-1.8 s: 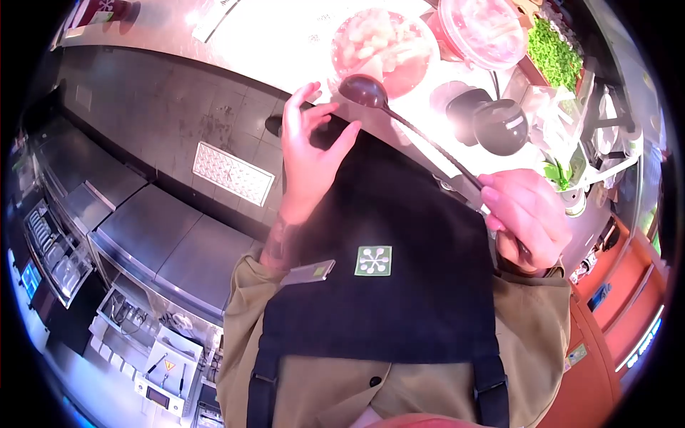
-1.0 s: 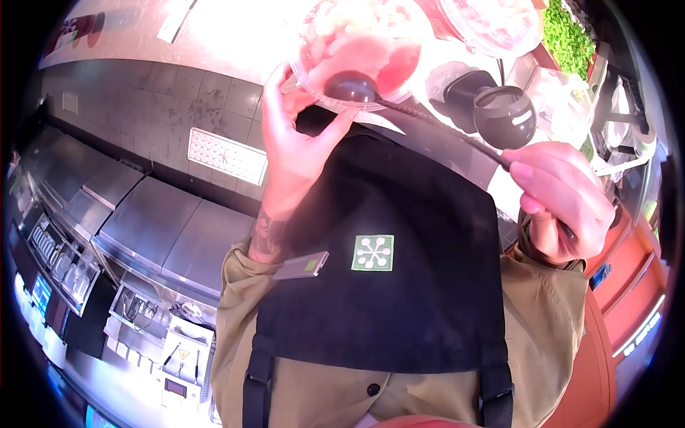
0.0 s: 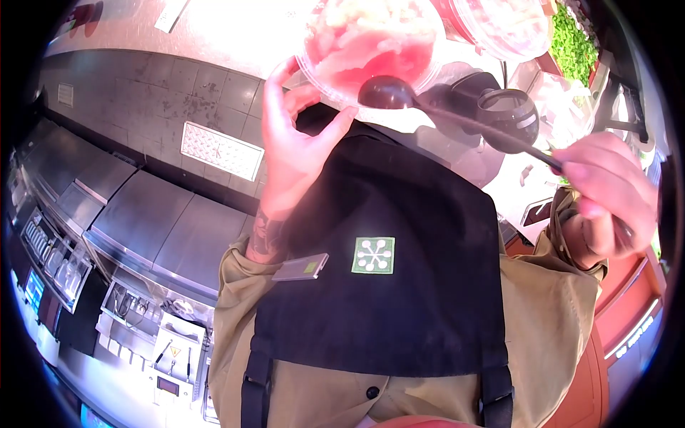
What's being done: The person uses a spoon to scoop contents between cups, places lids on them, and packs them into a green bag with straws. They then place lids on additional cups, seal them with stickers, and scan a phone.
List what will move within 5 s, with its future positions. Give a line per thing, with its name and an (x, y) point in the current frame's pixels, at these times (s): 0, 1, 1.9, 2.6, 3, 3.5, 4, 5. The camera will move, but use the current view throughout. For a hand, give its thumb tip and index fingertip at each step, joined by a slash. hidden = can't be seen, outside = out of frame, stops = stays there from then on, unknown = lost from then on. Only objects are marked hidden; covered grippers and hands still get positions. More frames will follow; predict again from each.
long black spoon: (471, 125) (500, 95) (473, 87) (484, 82) (450, 93) (481, 78) (497, 97) (501, 64)
right hand: (591, 201)/(578, 159) (629, 190)/(615, 144) (564, 100)/(545, 86) (604, 125)/(584, 100) (552, 183)/(553, 154) (609, 191)/(601, 152) (609, 196)/(602, 156) (622, 145)/(608, 109)

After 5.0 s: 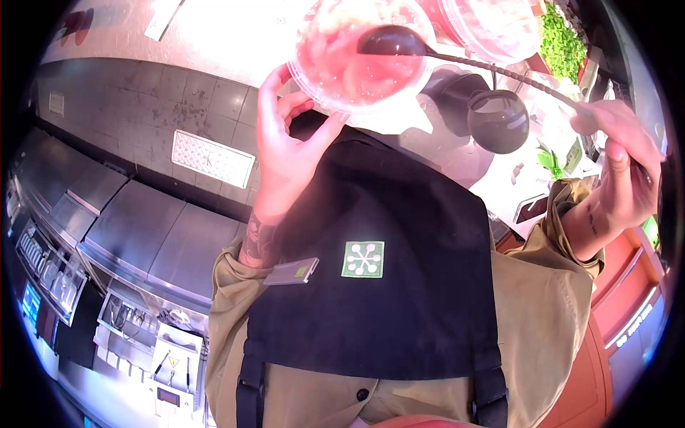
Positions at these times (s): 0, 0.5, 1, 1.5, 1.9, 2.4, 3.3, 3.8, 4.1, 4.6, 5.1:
long black spoon: (492, 68) (473, 86) (517, 72) (551, 61) (489, 114) (517, 96) (517, 153) (514, 134) (153, 356) hidden hidden
clear cup of pink fruit drink: (361, 53) (363, 46) (369, 40) (376, 41) (376, 37) (377, 34) (360, 53) (430, 113) stops
left hand: (346, 114)/(291, 66) (343, 111)/(293, 66) (348, 109)/(294, 58) (351, 114)/(296, 53) (353, 112)/(304, 56) (355, 111)/(304, 54) (344, 120)/(300, 65) (293, 194)/(249, 149) (264, 330)/(241, 313) (257, 335)/(249, 327) (271, 301)/(253, 283)
right hand: (614, 145)/(599, 109) (581, 175)/(576, 150) (612, 180)/(609, 143) (642, 185)/(635, 142) (538, 212)/(555, 189) (598, 194)/(600, 161) (599, 248)/(598, 226) (583, 255)/(584, 231) (166, 374)/(158, 363) (222, 368)/(206, 360) (400, 341)/(418, 328)

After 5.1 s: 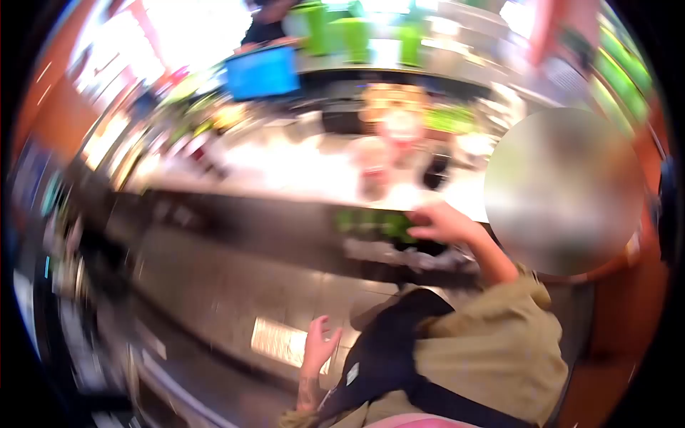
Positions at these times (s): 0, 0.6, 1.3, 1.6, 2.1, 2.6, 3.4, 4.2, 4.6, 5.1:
clear cup of pink fruit drink: (371, 164) (371, 164) (371, 164) (371, 164) (353, 168) (346, 171) (344, 169) (349, 171) (347, 166) (350, 155)
clear plastic lid: hidden hidden hidden (502, 49) (351, 162) (347, 165) (343, 165) (344, 166) (344, 162) (350, 156)
left hand: (341, 330)/(327, 318) (413, 224)/(403, 218) (418, 209)/(402, 214) (387, 218)/(375, 215) (334, 178)/(333, 179) (336, 174)/(334, 172) (334, 172)/(335, 167) (335, 163)/(341, 160) (336, 161)/(338, 158) (358, 165)/(342, 145)
right hand: (413, 234)/(418, 224) (527, 72)/(532, 71) (477, 52)/(484, 39) (471, 81)/(465, 49) (356, 164)/(333, 145) (347, 171)/(333, 148) (343, 173)/(330, 148) (341, 178)/(337, 149) (343, 169)/(344, 143) (349, 159)/(360, 143)

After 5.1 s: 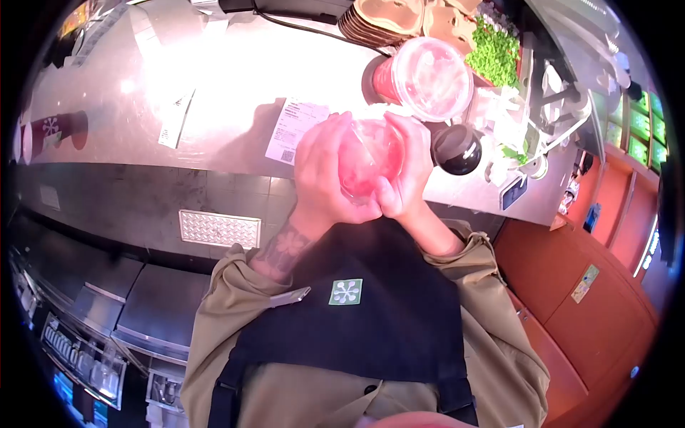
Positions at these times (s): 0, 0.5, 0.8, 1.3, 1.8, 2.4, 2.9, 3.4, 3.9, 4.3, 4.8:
clear cup of pink fruit drink: (367, 156) (367, 153) (371, 151) (366, 158) (357, 146) (350, 158) (354, 154) (330, 137) (368, 133) (351, 114) (338, 56)
clear plastic lid: (368, 157) (371, 154) (373, 151) (369, 158) (365, 148) (353, 167) (354, 163) (336, 143) (385, 136) (367, 97) (355, 49)
left hand: (380, 177)/(349, 117) (392, 181)/(389, 118) (392, 174)/(394, 114) (366, 200)/(401, 127) (375, 194)/(359, 119) (351, 199)/(345, 184) (353, 190)/(343, 185) (310, 163)/(319, 153) (397, 173)/(403, 117) (405, 151)/(380, 72) (303, 98)/(297, 60)
right hand: (368, 178)/(396, 115) (403, 152)/(398, 136) (405, 148)/(406, 130) (403, 178)/(401, 146) (419, 150)/(420, 124) (387, 192)/(323, 156) (375, 192)/(327, 152) (365, 179)/(331, 119) (466, 186)/(497, 150) (468, 232)/(469, 195) (443, 191)/(468, 182)

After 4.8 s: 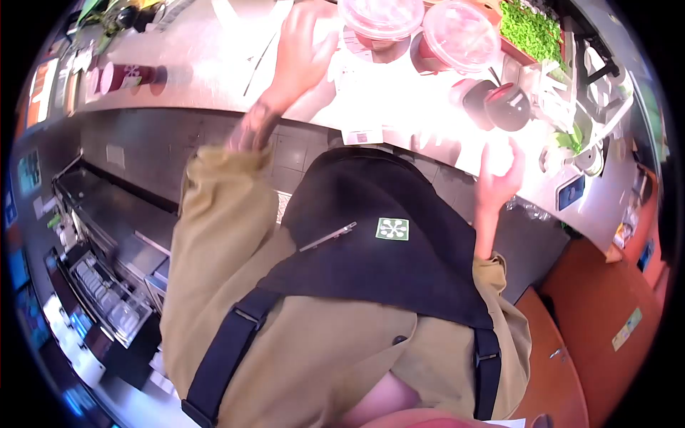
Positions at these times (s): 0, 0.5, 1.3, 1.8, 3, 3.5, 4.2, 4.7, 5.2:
green insulated takeaway bag: hidden hidden (367, 134) (384, 116) (326, 221) (321, 246) (289, 251) (291, 255) (287, 262)
left hand: (343, 38)/(336, 11) (319, 71)/(325, 55) (356, 172)/(368, 165) (344, 136)/(351, 132) (306, 210)/(312, 211) (269, 298)/(276, 302) (326, 193)/(325, 212) (328, 216)/(324, 231) (300, 218)/(304, 219)
right hand: (483, 145)/(508, 138) (361, 181)/(367, 174) (340, 249)/(346, 245) (331, 250)/(345, 249) (386, 261)/(390, 262) (319, 244)/(329, 238) (318, 248)/(330, 243) (317, 250)/(330, 246) (309, 251)/(325, 246)

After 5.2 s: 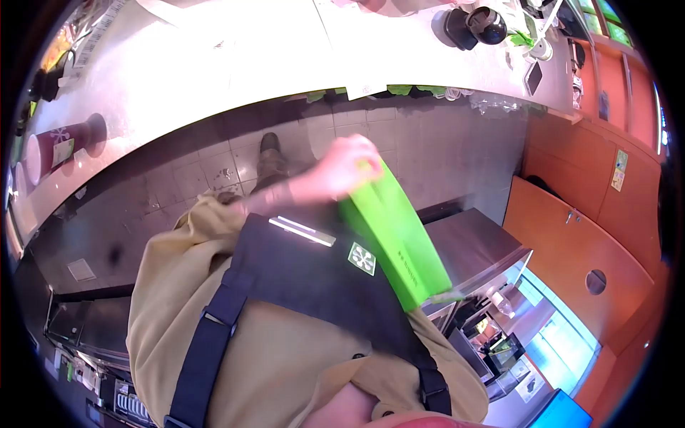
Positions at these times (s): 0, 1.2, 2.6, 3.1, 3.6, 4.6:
green insulated takeaway bag: (396, 235) outside hidden hidden hidden hidden

